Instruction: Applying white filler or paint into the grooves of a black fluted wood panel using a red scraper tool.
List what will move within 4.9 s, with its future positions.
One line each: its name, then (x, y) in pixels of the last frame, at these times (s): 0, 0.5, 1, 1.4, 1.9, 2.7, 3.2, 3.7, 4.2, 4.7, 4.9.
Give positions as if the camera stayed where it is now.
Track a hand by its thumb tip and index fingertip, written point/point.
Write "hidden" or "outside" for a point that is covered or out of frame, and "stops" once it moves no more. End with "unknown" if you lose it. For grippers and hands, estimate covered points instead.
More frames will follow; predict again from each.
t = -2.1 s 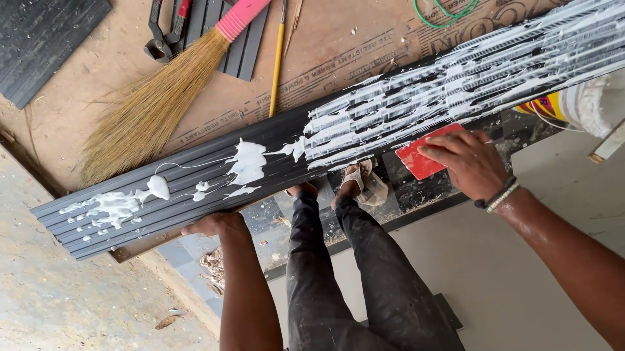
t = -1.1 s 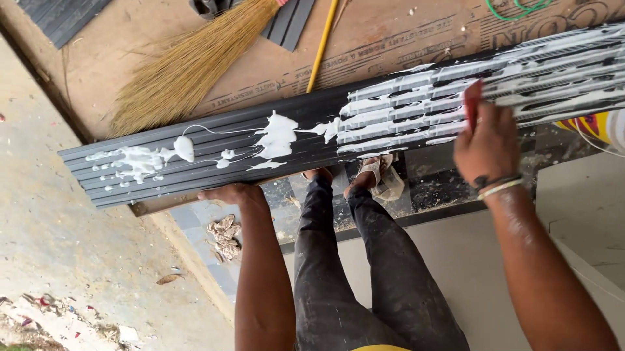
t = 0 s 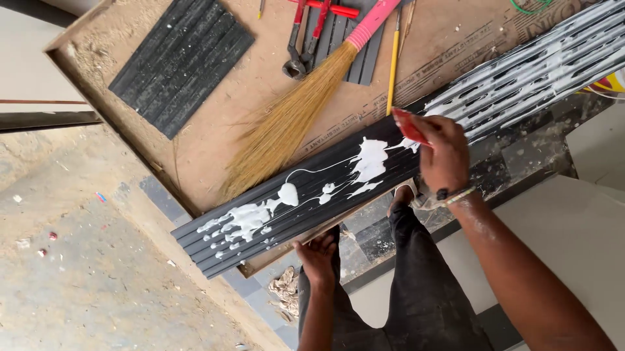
long black fluted panel: (435, 122) (435, 122) (376, 191) (366, 193) (345, 198) (358, 174) (358, 174) (358, 174) (336, 103) (346, 88) (350, 98)
red scraper: (410, 127) (483, 115) (326, 184) (301, 224) (256, 233) (163, 286) (212, 274) (217, 236) (256, 212) (278, 189) (285, 186)
left hand: (293, 245)/(311, 232) (185, 317)/(189, 302) (192, 294)/(195, 281) (195, 290)/(198, 276) (208, 295)/(217, 282) unknown
right hand: (424, 140)/(415, 116) (477, 140)/(483, 128) (335, 208)/(332, 178) (318, 237)/(303, 218) (263, 254)/(259, 231) (187, 285)/(168, 283) (227, 271)/(213, 264) (234, 239)/(211, 235) (271, 209)/(248, 204) (293, 198)/(271, 190) (302, 191)/(280, 184)

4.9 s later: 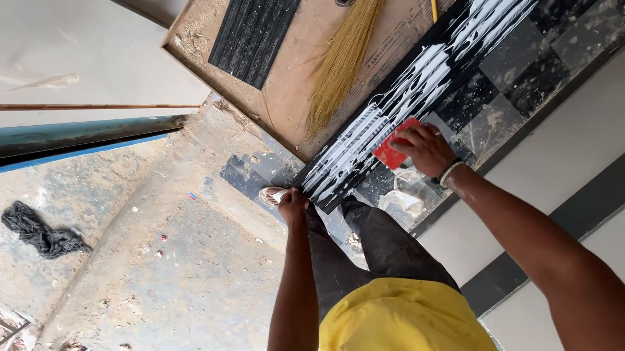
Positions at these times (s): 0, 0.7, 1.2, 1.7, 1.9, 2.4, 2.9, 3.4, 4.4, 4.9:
long black fluted panel: (464, 44) (476, 48) (501, 37) (501, 37) (503, 51) (517, 47) (514, 49) (521, 36) (493, 68) (468, 97)
red scraper: (396, 144) (423, 123) (458, 122) (456, 86) (478, 132) (482, 101) (496, 88) (477, 40) (400, 124) (331, 198)
left hand: (294, 188)/(298, 189) (298, 194)/(302, 193) (315, 193)/(301, 189) (404, 164)/(403, 161) (401, 163)/(399, 161) (424, 143)/(422, 145) (430, 140)/(429, 140) (422, 146)/(422, 144) (325, 218)/(335, 212) (319, 229)/(334, 218)
right hand: (413, 146)/(392, 144) (439, 124)/(419, 119) (476, 121)/(454, 114) (470, 92)/(449, 82) (494, 126)/(471, 121) (503, 99)/(478, 97) (513, 94)/(489, 85) (478, 66)/(481, 35) (403, 143)/(403, 121) (349, 205)/(331, 192)

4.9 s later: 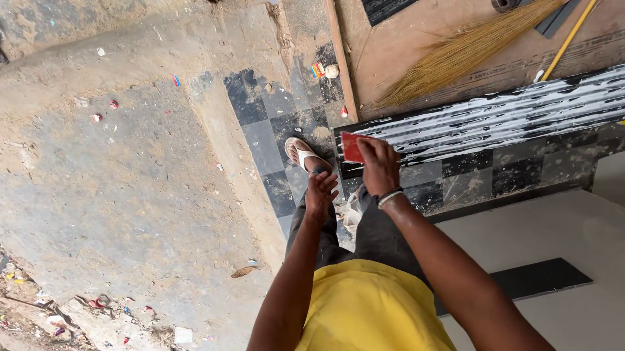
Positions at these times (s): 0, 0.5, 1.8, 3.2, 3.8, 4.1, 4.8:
long black fluted panel: (547, 107) (547, 107) (557, 85) outside outside outside outside
red scraper: (353, 147) (366, 142) (376, 173) (382, 128) (368, 124) (376, 135) (372, 159)
left hand: (312, 175)/(328, 172) (305, 158)/(325, 161) (308, 130)/(334, 137) (328, 145)/(373, 143) (318, 144)/(366, 139) (302, 133)/(362, 135) (310, 124)/(367, 134)
right hand: (366, 162)/(358, 142) (373, 160)/(367, 138) (386, 182)/(378, 166) (408, 141)/(391, 123) (395, 138)/(379, 117) (407, 150)/(389, 130) (401, 181)/(386, 154)

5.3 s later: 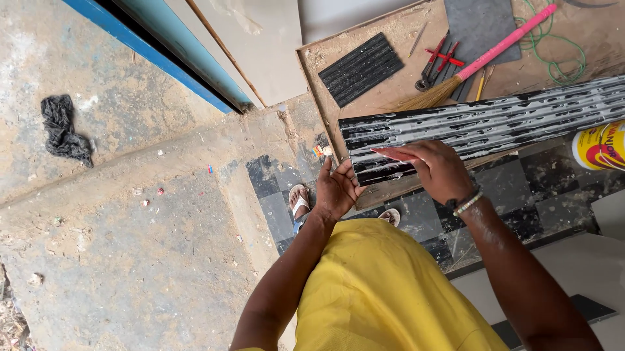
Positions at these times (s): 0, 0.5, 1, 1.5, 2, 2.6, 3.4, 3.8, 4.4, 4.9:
long black fluted panel: (518, 120) (509, 120) (513, 120) (516, 118) (516, 121) (538, 124) (565, 126) (566, 130) (559, 128) (591, 120)
red scraper: (394, 154) (380, 156) (383, 178) (382, 184) (382, 186) (425, 168) (475, 145) (498, 147) (527, 134) (526, 138)
left hand: (328, 158)/(352, 163) (324, 157)/(353, 161) (326, 154)/(356, 160) (325, 152)/(358, 157) (325, 153)/(356, 162) (339, 146)/(379, 153) (373, 161)/(389, 155) (387, 162)/(404, 154) (404, 168)/(422, 162) (450, 155)/(475, 137)
right hand: (414, 161)/(401, 147) (399, 158)/(389, 153) (410, 182)/(392, 172) (407, 195)/(389, 178) (408, 194)/(390, 175) (448, 177)/(432, 161) (493, 155)/(483, 139) (513, 160)/(503, 144) (544, 144)/(538, 129) (544, 142)/(534, 132)

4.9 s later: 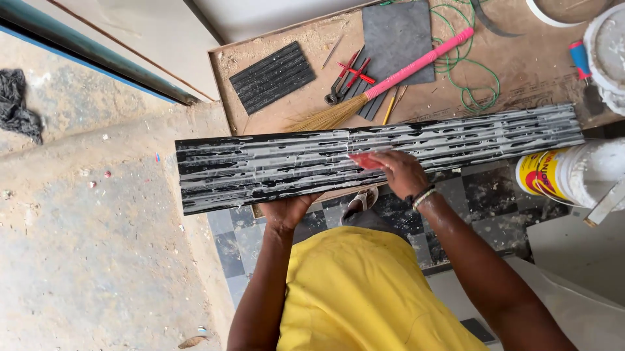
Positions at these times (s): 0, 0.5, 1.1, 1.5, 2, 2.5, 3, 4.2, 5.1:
long black fluted panel: (405, 151) (400, 158) (405, 151) (422, 143) (432, 151) (449, 145) (457, 136) (490, 126) (491, 130)
red scraper: (367, 160) (386, 148) (430, 139) (436, 158) (477, 134) (512, 152) (509, 144) (577, 145) (565, 138)
left hand: (261, 170)/(296, 155) (289, 168)/(312, 161) (308, 151)/(337, 145) (334, 146)/(361, 141) (360, 149)/(381, 146) (377, 141)/(397, 140) (391, 134)/(409, 134) (423, 117)/(441, 112) (431, 116)/(455, 108)
right hand: (385, 165)/(374, 154) (403, 158)/(393, 145) (444, 152)/(435, 137) (454, 165)/(444, 153) (491, 145)/(486, 130) (528, 162)/(520, 147) (525, 153)/(515, 141) (592, 153)/(581, 140) (581, 145)/(571, 134)

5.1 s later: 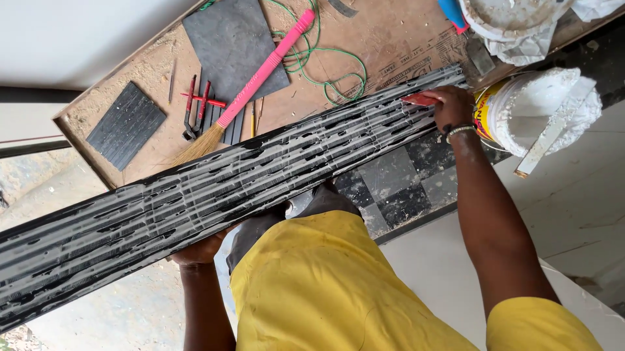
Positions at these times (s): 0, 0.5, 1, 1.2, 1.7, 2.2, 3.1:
long black fluted panel: (269, 170) (277, 166) (277, 165) (276, 163) (270, 165) (268, 163) (229, 182)
red scraper: (420, 99) (440, 129) (443, 140) (438, 123) (411, 138) (387, 141) (306, 198)
right hand: (440, 103)/(426, 94) (454, 140)/(439, 125) (454, 154)/(444, 134) (451, 135)/(439, 119) (432, 140)/(418, 129) (411, 143)/(396, 130) (355, 183)/(340, 166)

